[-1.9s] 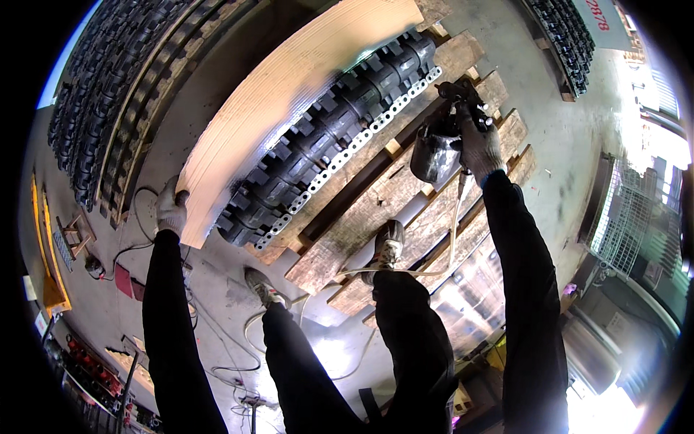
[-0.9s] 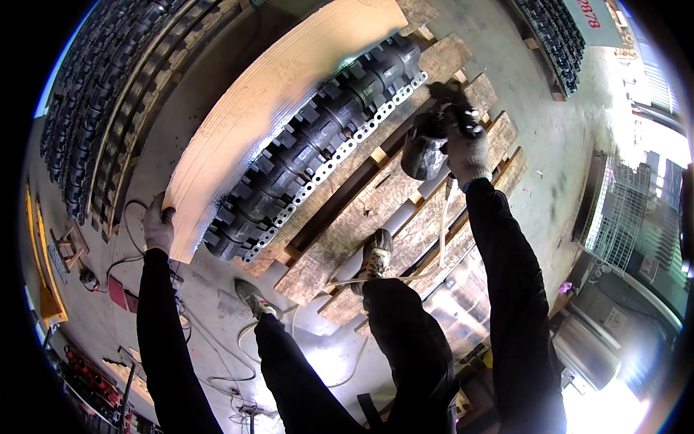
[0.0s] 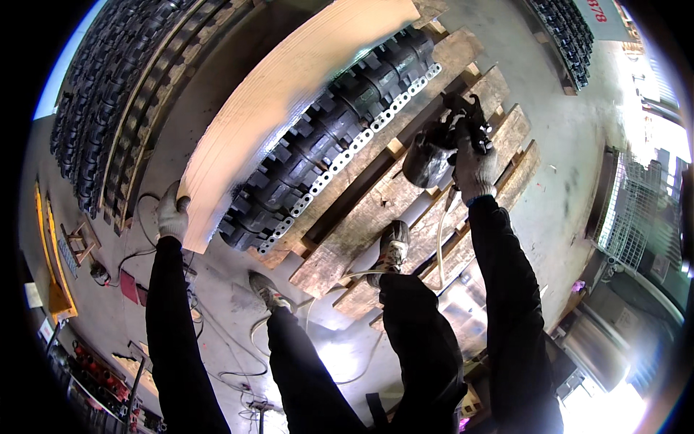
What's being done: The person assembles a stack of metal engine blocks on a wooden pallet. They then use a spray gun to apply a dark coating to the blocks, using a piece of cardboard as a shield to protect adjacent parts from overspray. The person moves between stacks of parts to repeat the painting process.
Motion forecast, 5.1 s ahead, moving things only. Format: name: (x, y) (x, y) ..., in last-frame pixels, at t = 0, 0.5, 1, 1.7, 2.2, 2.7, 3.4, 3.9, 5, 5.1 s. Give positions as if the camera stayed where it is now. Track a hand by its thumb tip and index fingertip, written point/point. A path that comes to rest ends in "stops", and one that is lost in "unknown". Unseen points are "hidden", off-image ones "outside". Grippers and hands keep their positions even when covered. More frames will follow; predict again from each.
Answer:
long brown cardboard sheet: (267, 100) (262, 104) (259, 110) (256, 108) (248, 116) (242, 125) (232, 143) (235, 144) (141, 131) (126, 154)
black spray gun with paint cup: (447, 139) (424, 164) (376, 226) (379, 231) (353, 268) (339, 288) (286, 311) (289, 319) (337, 384) (343, 391)
left hand: (183, 199)/(180, 181) (188, 193)/(181, 177) (190, 190)/(181, 177) (191, 186)/(183, 173) (194, 186)/(185, 169) (193, 184)/(184, 168) (193, 179)/(185, 160) (193, 179)/(187, 160) (119, 279)/(106, 265) (117, 302)/(106, 291)
right hand: (460, 128)/(457, 124) (429, 157)/(430, 154) (377, 222)/(384, 207) (374, 233)/(384, 213) (347, 275)/(356, 256) (337, 297)/(345, 282) (283, 319)/(292, 301) (286, 327)/(294, 311) (333, 391)/(343, 381) (340, 399)/(349, 389)

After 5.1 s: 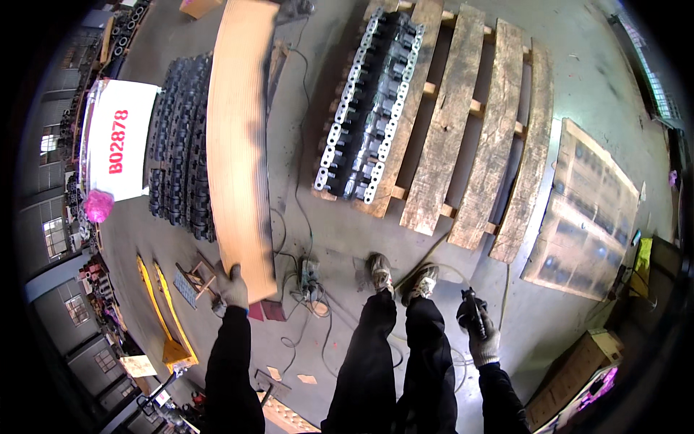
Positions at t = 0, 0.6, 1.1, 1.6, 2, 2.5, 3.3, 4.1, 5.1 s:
long brown cardboard sheet: (239, 146) (147, 210) (229, 228) (327, 213) (384, 182) (444, 169) (465, 163) (412, 123) (409, 128)
black spray gun with paint cup: (473, 312) (502, 319) (488, 258) (496, 185) (574, 118) (584, 78) (614, 100) (515, 130) (495, 143)
left hand: (236, 267)/(226, 259) (245, 292)/(236, 281) (311, 257)/(308, 244) (391, 233)/(392, 222) (266, 283)/(271, 271) (285, 343)/(282, 332) (383, 293)/(380, 285) (396, 213)/(391, 210) (388, 211)/(385, 208)
right hand: (471, 322)/(479, 308) (503, 328)/(513, 309) (489, 275)/(498, 252) (468, 195)/(469, 196) (567, 117)/(568, 123) (588, 86)/(587, 86) (632, 76)/(623, 75) (523, 124)/(520, 124) (504, 122)/(497, 126)

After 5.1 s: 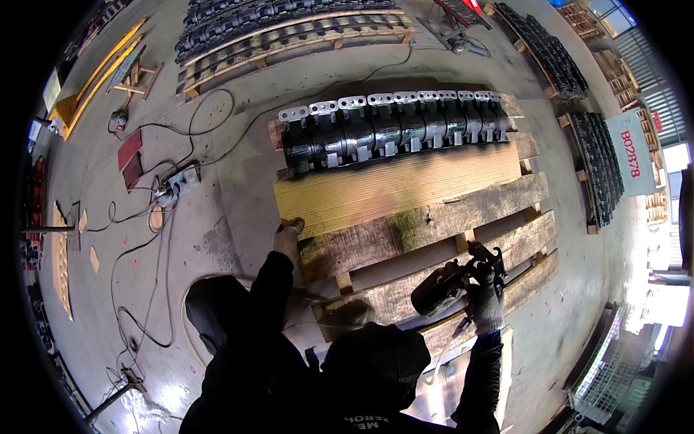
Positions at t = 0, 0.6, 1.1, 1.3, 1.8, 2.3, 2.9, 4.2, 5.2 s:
black spray gun with paint cup: (460, 280) (483, 238) (511, 207) (512, 201) (512, 190) (515, 195) (503, 202) (485, 224) (430, 239)
left hand: (300, 221)/(300, 217) (296, 221)/(298, 217) (291, 224)/(290, 217) (290, 228)/(290, 221) (287, 233)/(288, 224) (290, 233)/(291, 224) (288, 230)/(288, 223) (300, 221)/(301, 219) (299, 222)/(297, 216)
right hand: (491, 270)/(477, 269) (505, 229)/(496, 230) (531, 196)/(526, 198) (531, 190)/(526, 192) (527, 177)/(525, 179) (530, 187)/(529, 188) (520, 190)/(518, 193) (495, 219)/(497, 214) (436, 241)/(442, 232)

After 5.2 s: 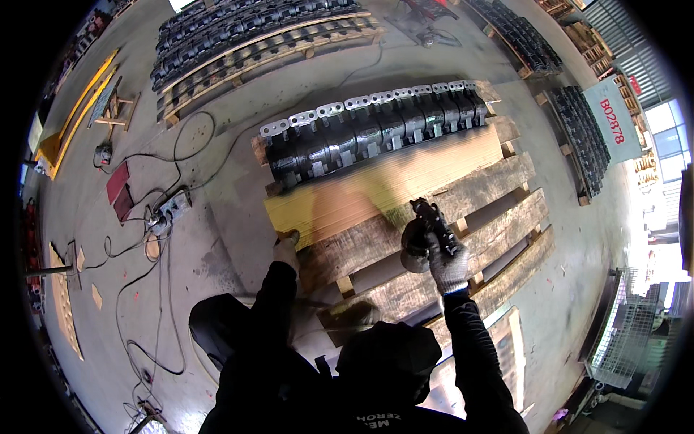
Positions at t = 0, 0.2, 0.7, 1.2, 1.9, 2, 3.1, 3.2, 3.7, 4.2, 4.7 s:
long brown cardboard sheet: (390, 182) (387, 182) (389, 181) (390, 183) (390, 184) (389, 182) (294, 282) (227, 298) (84, 156) hidden (33, 213)
black spray gun with paint cup: (425, 233) (419, 234) (394, 250) (387, 253) (364, 256) (356, 254) outside outside outside outside outside
left hand: (297, 232)/(293, 227) (298, 231)/(295, 225) (299, 229)/(295, 225) (301, 228)/(297, 226) (306, 225)/(300, 222) (306, 226)/(300, 223) (143, 324)/(144, 302) (97, 335)/(98, 311) unknown
right hand: (432, 235)/(436, 226) (428, 236)/(431, 227) (402, 251)/(406, 238) (390, 256)/(393, 244) (368, 263)/(370, 250) (365, 260)/(369, 247) outside outside outside outside outside

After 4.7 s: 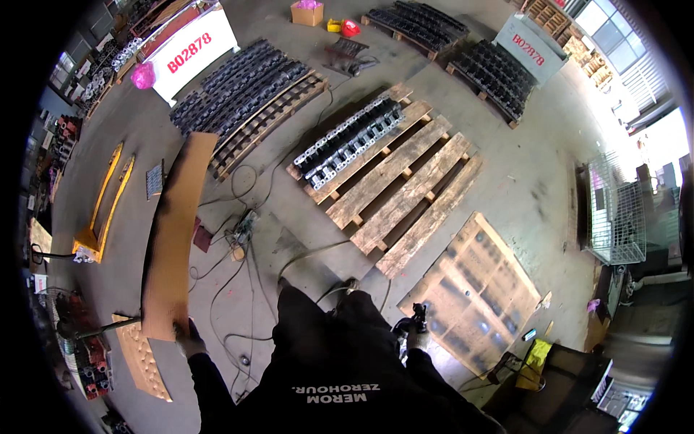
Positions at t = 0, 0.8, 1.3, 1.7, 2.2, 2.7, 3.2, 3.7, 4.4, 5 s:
long brown cardboard sheet: (173, 233) (154, 253) (152, 255) (132, 228) (117, 192) (135, 147) (142, 118) (143, 113) (165, 101) (174, 82)
black spray gun with paint cup: (412, 322) (372, 319) (344, 295) (321, 266) (309, 215) (305, 212) (263, 198) (216, 188) (215, 173) (238, 127)
left hand: (178, 324)/(176, 319) (152, 321)/(156, 319) (148, 326)/(151, 323) (126, 292)/(129, 291) (109, 261)/(110, 260) (105, 212)/(106, 213) (102, 171)/(102, 172) (108, 155)/(109, 155) (127, 149)/(131, 148) (131, 103)/(131, 101)
right hand: (408, 322)/(411, 320) (369, 322)/(371, 319) (343, 301)/(347, 296) (319, 269)/(320, 262) (304, 212)/(315, 211) (298, 207)/(302, 206) (266, 190)/(271, 191) (217, 185)/(222, 184) (215, 173)/(220, 171) (237, 127)/(244, 123)

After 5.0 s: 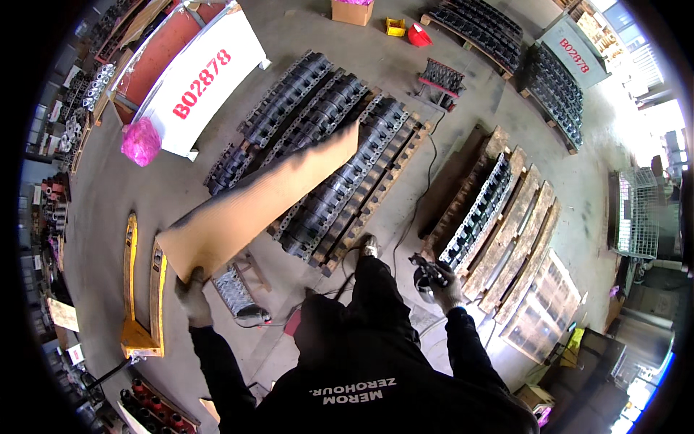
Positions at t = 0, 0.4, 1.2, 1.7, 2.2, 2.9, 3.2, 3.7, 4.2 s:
long brown cardboard sheet: (260, 199) (215, 147) (107, 139) (157, 114) (294, 118) (285, 38) (253, 62) (324, 51) (382, 125)
black spray gun with paint cup: (426, 275) (384, 228) (266, 218) (340, 207) (422, 244) (462, 262) (388, 258) (337, 166) (339, 156)
left hand: (197, 271)/(186, 259) (143, 201)/(140, 187) (179, 180)/(185, 152) (228, 196)/(229, 172) (191, 144)/(153, 111) (176, 145)/(169, 129) (164, 166)/(157, 148) (222, 133)/(218, 114) (282, 144)/(286, 134)
right hand: (428, 277)/(431, 267) (395, 239)/(387, 215) (284, 238)/(264, 201) (304, 207)/(309, 166) (475, 267)/(497, 230) (480, 301)/(533, 237) (399, 277)/(414, 228) (350, 186)/(339, 157) (350, 171)/(339, 152)

